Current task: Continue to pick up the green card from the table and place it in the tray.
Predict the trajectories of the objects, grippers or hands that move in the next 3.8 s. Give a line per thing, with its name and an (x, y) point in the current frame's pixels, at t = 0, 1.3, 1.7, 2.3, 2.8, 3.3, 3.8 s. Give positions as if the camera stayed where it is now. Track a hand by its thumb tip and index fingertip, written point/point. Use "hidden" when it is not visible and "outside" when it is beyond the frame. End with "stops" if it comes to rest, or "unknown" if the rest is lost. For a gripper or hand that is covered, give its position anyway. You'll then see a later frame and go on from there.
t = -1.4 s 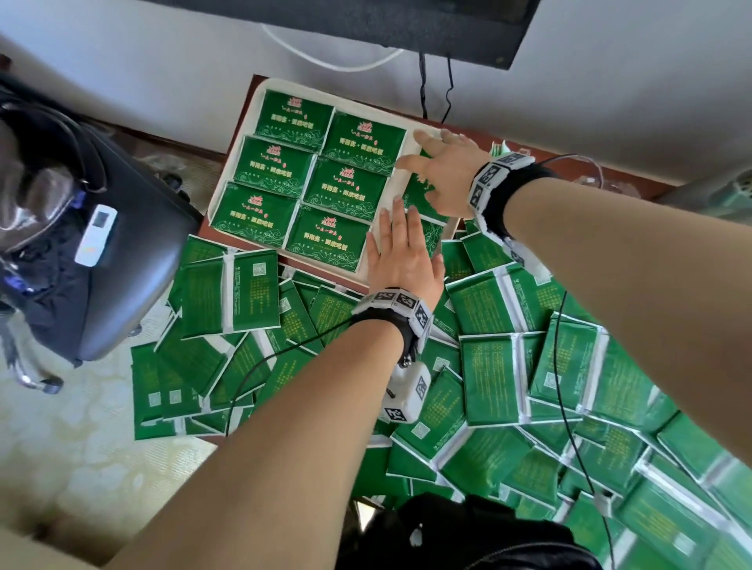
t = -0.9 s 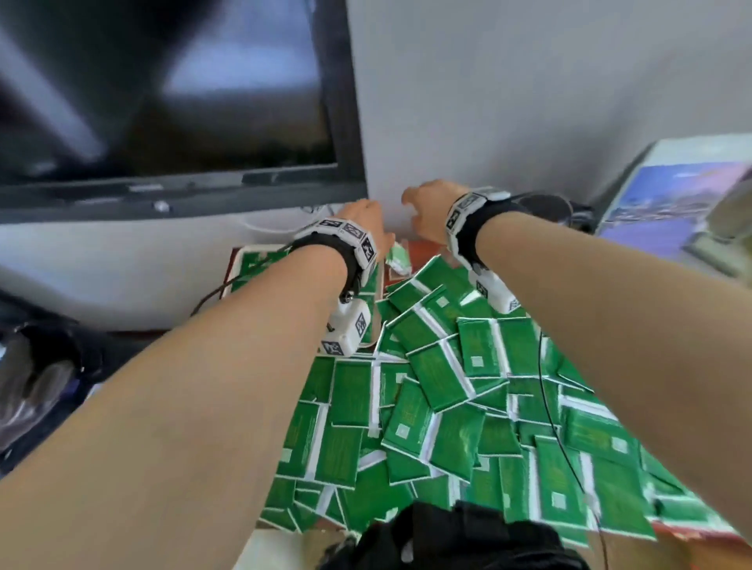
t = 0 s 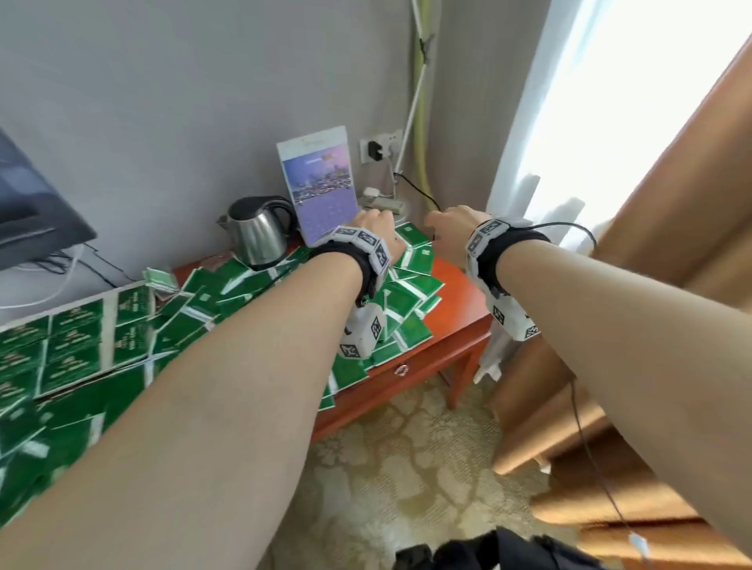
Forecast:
green card: hidden (401, 230) (400, 233) (395, 233) (393, 281) (403, 289) (416, 305)
green card: hidden (410, 271) (410, 271) (418, 265) (442, 284) (442, 295) (457, 307)
left hand: (396, 238)/(382, 229) (387, 237)/(375, 242) (396, 237)/(363, 242) (390, 242)/(373, 252) (376, 283)/(355, 281) (400, 305)/(391, 285) (421, 323)/(415, 295)
right hand: (439, 238)/(434, 230) (431, 245)/(434, 240) (420, 262)/(431, 245) (426, 249)/(433, 250) (458, 267)/(455, 269) (451, 286)/(442, 280) (473, 317)/(446, 289)

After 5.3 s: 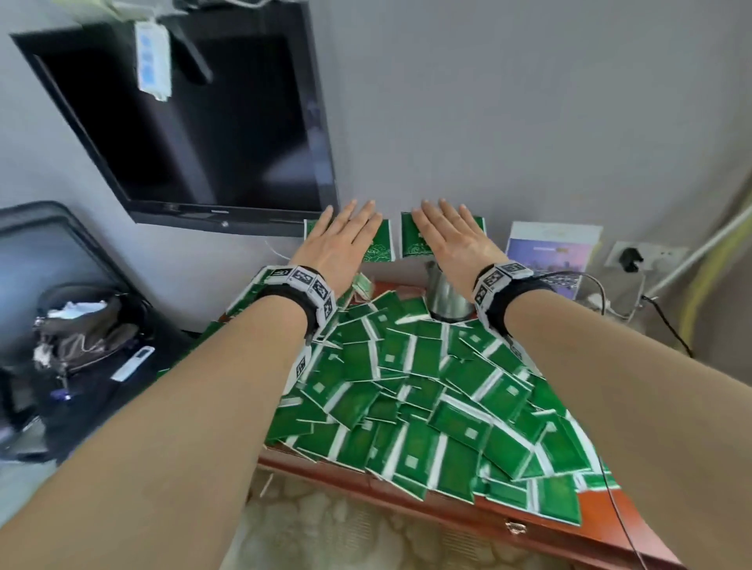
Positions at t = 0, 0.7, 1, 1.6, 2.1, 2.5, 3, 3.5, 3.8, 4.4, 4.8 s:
green card: (350, 240) (209, 241) (233, 228) (256, 265) (274, 275) (279, 278) (278, 278) (275, 277) (275, 277) (275, 277) hidden
green card: (441, 234) (275, 233) (285, 229) (297, 272) (308, 282) stops
left hand: (339, 255)/(376, 208) (195, 253)/(227, 216) (224, 243)/(249, 212) (242, 270)/(270, 254) (263, 278)/(288, 265) (275, 286)/(292, 270) (276, 289)/(291, 269) (275, 269)/(287, 261) (290, 270)/(297, 266) (463, 369)/(471, 356) (589, 343)/(587, 328)
right hand: (451, 243)/(419, 206) (279, 246)/(251, 208) (291, 240)/(268, 209) (303, 276)/(290, 257) (313, 284)/(305, 269) (313, 289)/(305, 271) (300, 293)/(303, 272) (297, 272)/(304, 270) (319, 272)/(325, 273) (550, 409)/(548, 408) (683, 407)/(679, 418)

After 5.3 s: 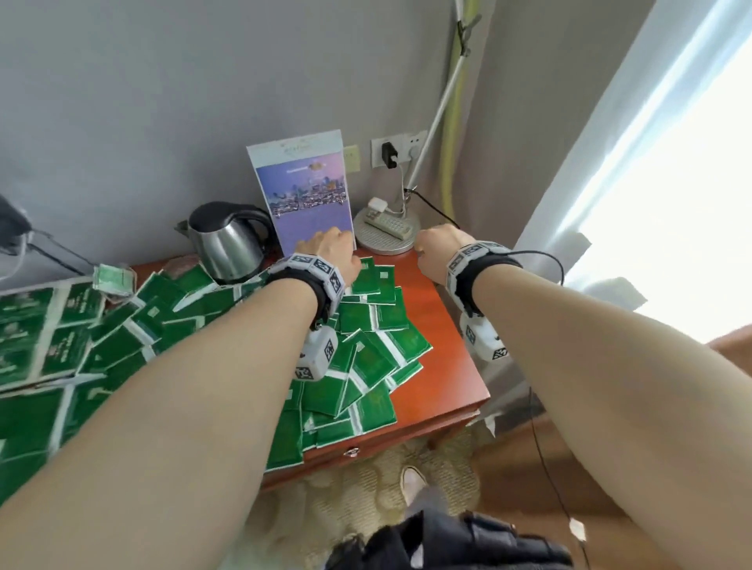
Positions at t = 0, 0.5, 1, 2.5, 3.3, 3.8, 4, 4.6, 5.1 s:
green card: (361, 276) (361, 276) (348, 273) (376, 288) (376, 335) (376, 338) (375, 337) (224, 217) outside
green card: (382, 286) (382, 286) (378, 293) (404, 277) (404, 311) (411, 317) (417, 315) (305, 190) outside
left hand: (354, 252)/(347, 243) (336, 296)/(328, 290) (339, 275)/(338, 274) (375, 269)/(373, 261) (371, 353)/(374, 314) (365, 344)/(379, 314) (366, 334)/(378, 311) (218, 226)/(230, 185) outside
right hand: (431, 253)/(426, 256) (403, 281)/(397, 277) (391, 277)/(402, 274) (412, 269)/(409, 264) (422, 329)/(410, 306) (413, 327)/(405, 303) (423, 322)/(410, 298) (318, 203)/(282, 163) outside

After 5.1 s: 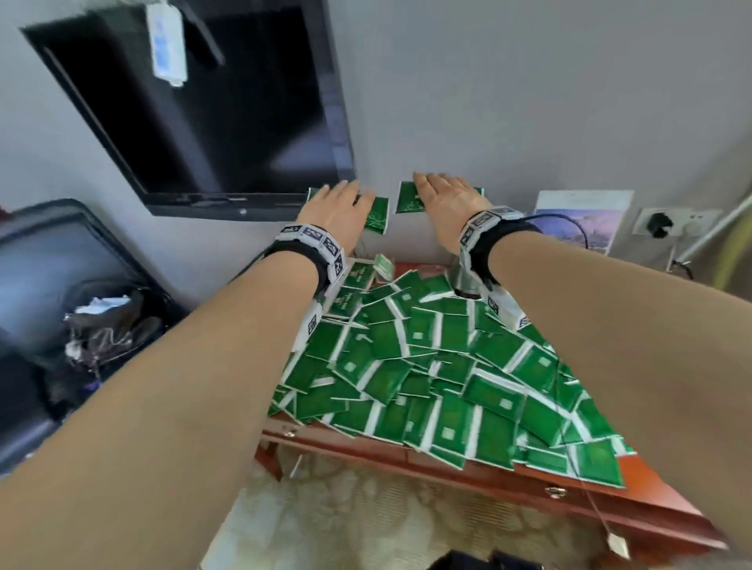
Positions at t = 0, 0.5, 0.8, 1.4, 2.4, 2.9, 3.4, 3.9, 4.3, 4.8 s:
green card: (353, 212) (239, 204) (242, 200) (260, 244) (286, 279) (287, 282) (284, 279) (284, 279) (284, 279) hidden
green card: (435, 197) (295, 191) (285, 194) (302, 244) (318, 283) (319, 283) (318, 280) (318, 280) (318, 280) hidden
left hand: (344, 219)/(367, 183) (222, 212)/(245, 177) (224, 206)/(249, 180) (248, 249)/(267, 232) (275, 285)/(292, 268) (287, 295)/(293, 270) (297, 277)/(308, 254) (375, 275)/(390, 245) (454, 329)/(473, 302) (562, 362)/(575, 341)
right hand: (440, 208)/(424, 169) (320, 199)/(294, 162) (300, 200)/(288, 173) (310, 249)/(303, 229) (326, 289)/(316, 271) (316, 295)/(312, 272) (318, 273)/(324, 251) (397, 272)/(412, 251) (537, 377)/(548, 349) (659, 421)/(663, 390)

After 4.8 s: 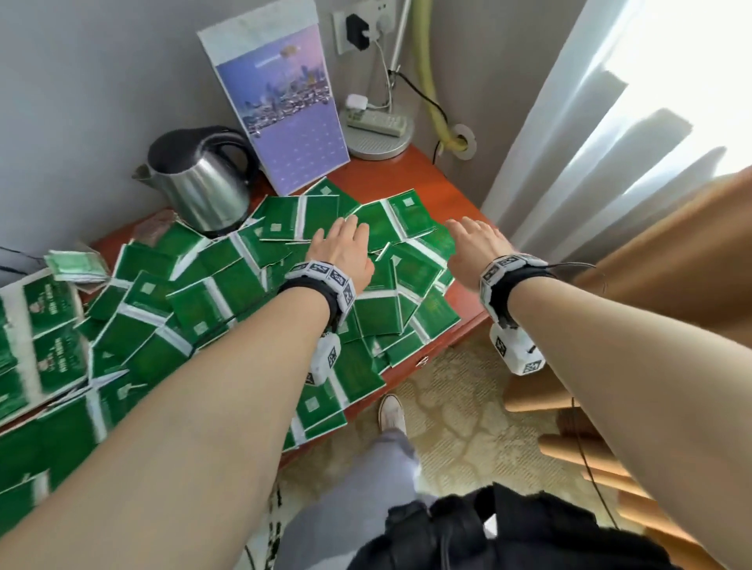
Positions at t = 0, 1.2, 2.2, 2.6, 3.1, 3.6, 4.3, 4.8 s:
green card: (394, 220) (410, 232) (415, 208) (401, 210) (402, 209) (376, 110) outside hidden
green card: (425, 250) (420, 256) (449, 213) (453, 212) (453, 209) (454, 114) outside hidden
left hand: (364, 255)/(361, 222) (405, 221)/(422, 205) (401, 211)/(407, 192) (397, 231)/(412, 196) (399, 212)/(414, 190) (365, 120)/(387, 76) unknown
right hand: (461, 255)/(450, 222) (424, 249)/(443, 227) (465, 214)/(457, 197) (451, 240)/(444, 199) (448, 212)/(443, 193) (456, 123)/(438, 82) unknown

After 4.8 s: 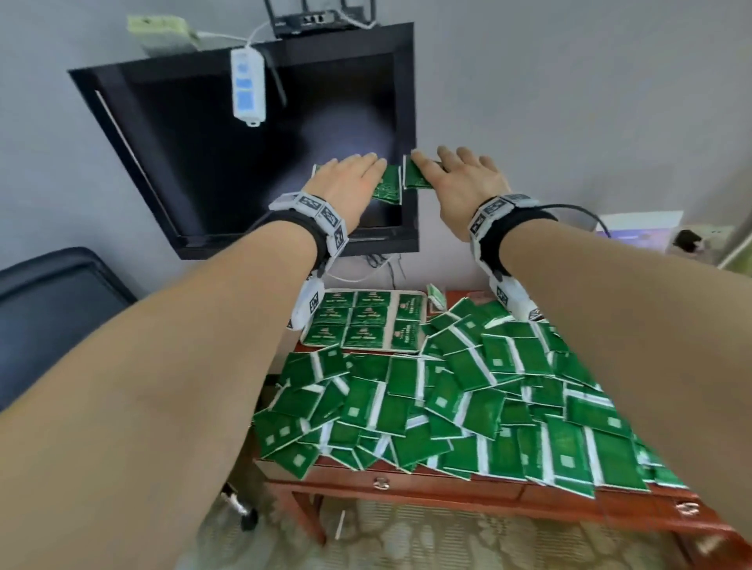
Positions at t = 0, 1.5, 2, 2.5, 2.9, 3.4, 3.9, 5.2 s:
green card: (364, 182) (324, 335) (325, 336) (325, 335) (325, 334) (324, 333) (324, 333) hidden
green card: (438, 173) (363, 336) stops
left hand: (347, 202)/(379, 155) (312, 341)/(336, 321) (315, 346)/(338, 324) (323, 347)/(338, 323) (348, 314)/(364, 290) (498, 310)/(518, 280) (630, 367)/(644, 341) (586, 375)/(559, 361)
right hand: (452, 193)/(421, 146) (373, 335)/(356, 319) (370, 339)/(350, 322) (353, 347)/(350, 324) (373, 310)/(377, 285) (538, 325)/(555, 291) outside (649, 407)/(649, 388)

